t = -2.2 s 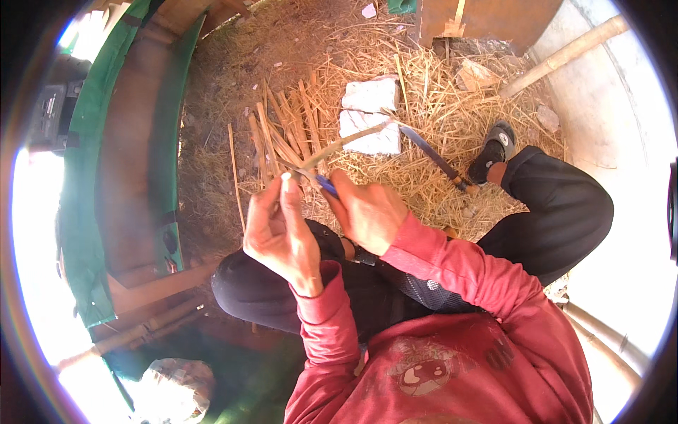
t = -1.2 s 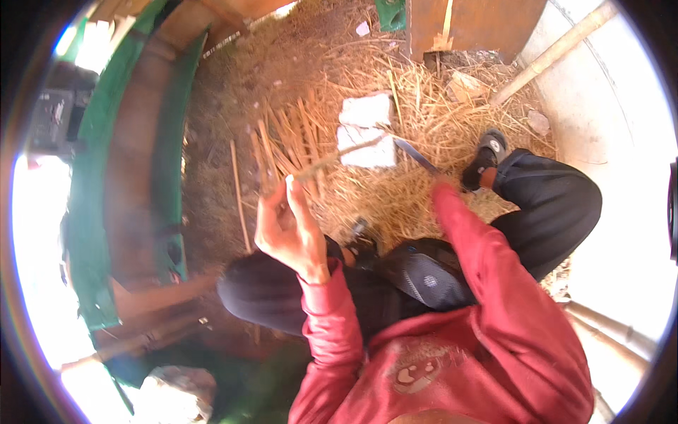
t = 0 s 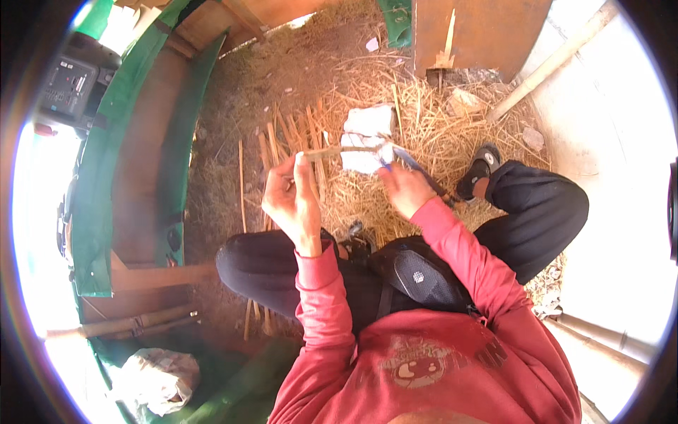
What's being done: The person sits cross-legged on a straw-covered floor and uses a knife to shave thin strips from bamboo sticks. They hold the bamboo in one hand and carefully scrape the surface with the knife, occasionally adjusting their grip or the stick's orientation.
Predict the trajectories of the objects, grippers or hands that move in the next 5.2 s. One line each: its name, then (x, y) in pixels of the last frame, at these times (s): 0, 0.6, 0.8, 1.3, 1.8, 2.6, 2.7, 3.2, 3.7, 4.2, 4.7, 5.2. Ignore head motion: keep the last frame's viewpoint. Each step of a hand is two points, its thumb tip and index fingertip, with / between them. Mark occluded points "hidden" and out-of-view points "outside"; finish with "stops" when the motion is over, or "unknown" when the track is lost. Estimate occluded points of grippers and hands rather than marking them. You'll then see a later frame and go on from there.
small blue-handled knife: (382, 161) (316, 184) (345, 183) (394, 179) (336, 176) (342, 170) (342, 168) (342, 180) (392, 187) (365, 185) (330, 182) (355, 179)
left hand: (298, 165)/(297, 165) (297, 176)/(295, 175) (301, 171)/(301, 171) (297, 169)/(296, 169) (299, 173)/(298, 171) (305, 167)/(300, 170) (300, 170)/(295, 173) (300, 180)/(294, 178) (296, 182)/(292, 182) (301, 177)/(297, 176) (299, 189)/(294, 184) (299, 182)/(296, 180)
right hand: (383, 181)/(389, 184) (319, 195)/(327, 184) (343, 185)/(354, 180) (390, 191)/(391, 186) (335, 186)/(345, 184) (345, 182)/(352, 175) (347, 178)/(352, 173) (344, 190)/(349, 186) (389, 187)/(396, 184) (424, 201)/(429, 201) (333, 196)/(344, 192) (355, 189)/(365, 187)

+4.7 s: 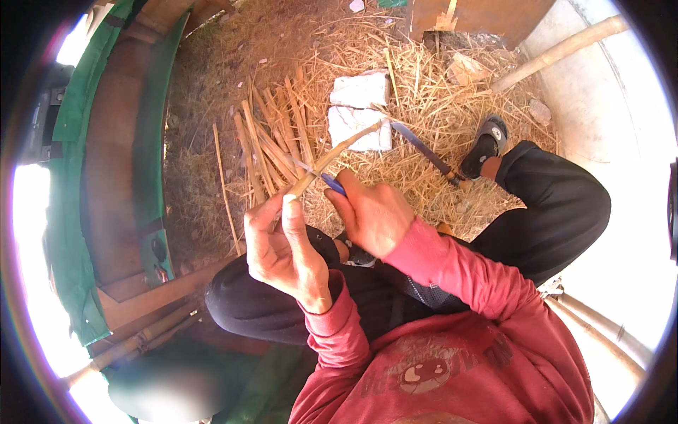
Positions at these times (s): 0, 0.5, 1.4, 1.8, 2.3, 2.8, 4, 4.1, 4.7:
thin bamboo stick: (332, 155) (333, 155) (336, 154) (338, 149) (346, 152) (336, 147) (350, 157) (348, 155) (349, 161)
small blue-handled knife: (325, 178) (356, 168) (368, 166) (361, 161) (344, 169) (387, 143) (384, 130) (381, 129) (407, 133)
left hand: (287, 202)/(280, 196) (286, 193)/(281, 189) (291, 197)/(291, 200) (300, 188)/(293, 195) (305, 184)/(297, 190) (293, 186)/(286, 190) (309, 182)/(303, 185) (308, 184)/(302, 187) (303, 182)/(297, 174)
right hand: (332, 197)/(344, 188) (357, 183)/(369, 177) (368, 182)/(383, 178) (367, 167)/(376, 174) (354, 183)/(360, 178) (394, 154)/(390, 153) (384, 139)/(385, 142) (378, 146)/(381, 140) (412, 144)/(411, 142)

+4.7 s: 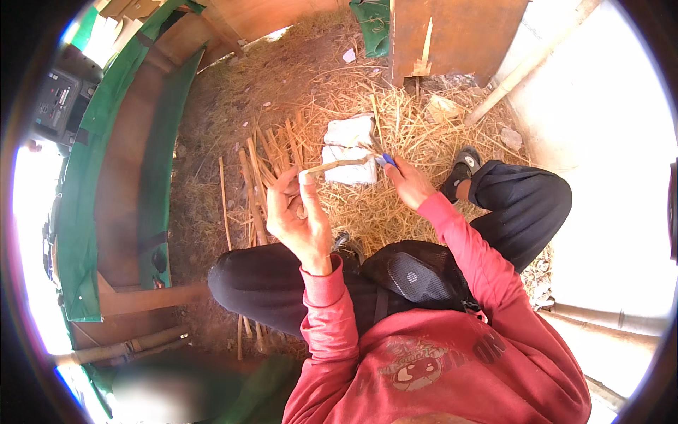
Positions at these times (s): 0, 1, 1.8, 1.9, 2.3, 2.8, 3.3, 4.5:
small blue-handled knife: (386, 158) (319, 190) (348, 178) (328, 179) (351, 167) (367, 183) (344, 181) (353, 184)
left hand: (303, 177)/(299, 173) (297, 190)/(292, 185) (291, 187)/(284, 184) (291, 188)/(285, 184) (300, 184)/(295, 183) (306, 188)/(304, 184) (302, 188)/(299, 182) (309, 192)/(302, 186)
right hand: (389, 166)/(390, 166) (335, 210)/(336, 195) (353, 194)/(360, 190) (343, 195)/(351, 191) (356, 178)/(359, 184) (366, 191)/(373, 188) (349, 198)/(358, 192) (356, 201)/(365, 198)

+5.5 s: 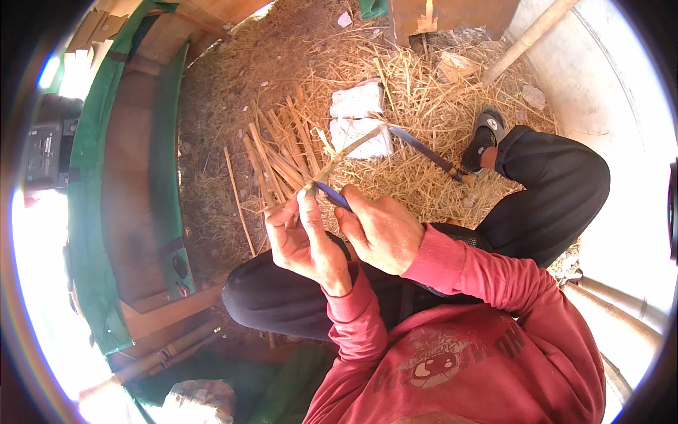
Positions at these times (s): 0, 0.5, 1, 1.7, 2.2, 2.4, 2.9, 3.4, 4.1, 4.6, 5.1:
thin bamboo stick: (339, 157) (342, 157) (345, 157) (345, 157) (349, 158) (346, 162) (341, 161) (345, 167) (355, 168) (349, 159) (345, 158)
small blue-handled knife: (325, 190) (391, 166) (338, 187) (337, 189) (344, 188) (340, 184) (337, 171) (322, 188) (413, 162) (334, 176) (323, 189)
left hand: (305, 199)/(300, 203) (297, 192)/(296, 195) (299, 193)/(297, 192) (301, 196)/(298, 186) (308, 190)/(305, 184) (302, 194)/(300, 188) (295, 188)/(294, 188) (294, 193)/(297, 197) (303, 186)/(301, 188) (298, 187)/(295, 186) (297, 192)/(297, 192)
right hand: (341, 218)/(349, 206) (392, 183)/(399, 174) (359, 203)/(365, 192) (348, 211)/(356, 198) (359, 209)/(366, 198) (349, 202)/(359, 191) (351, 199)/(357, 193) (336, 210)/(346, 200) (395, 170)/(404, 165) (343, 194)/(355, 189) (331, 208)/(340, 202)

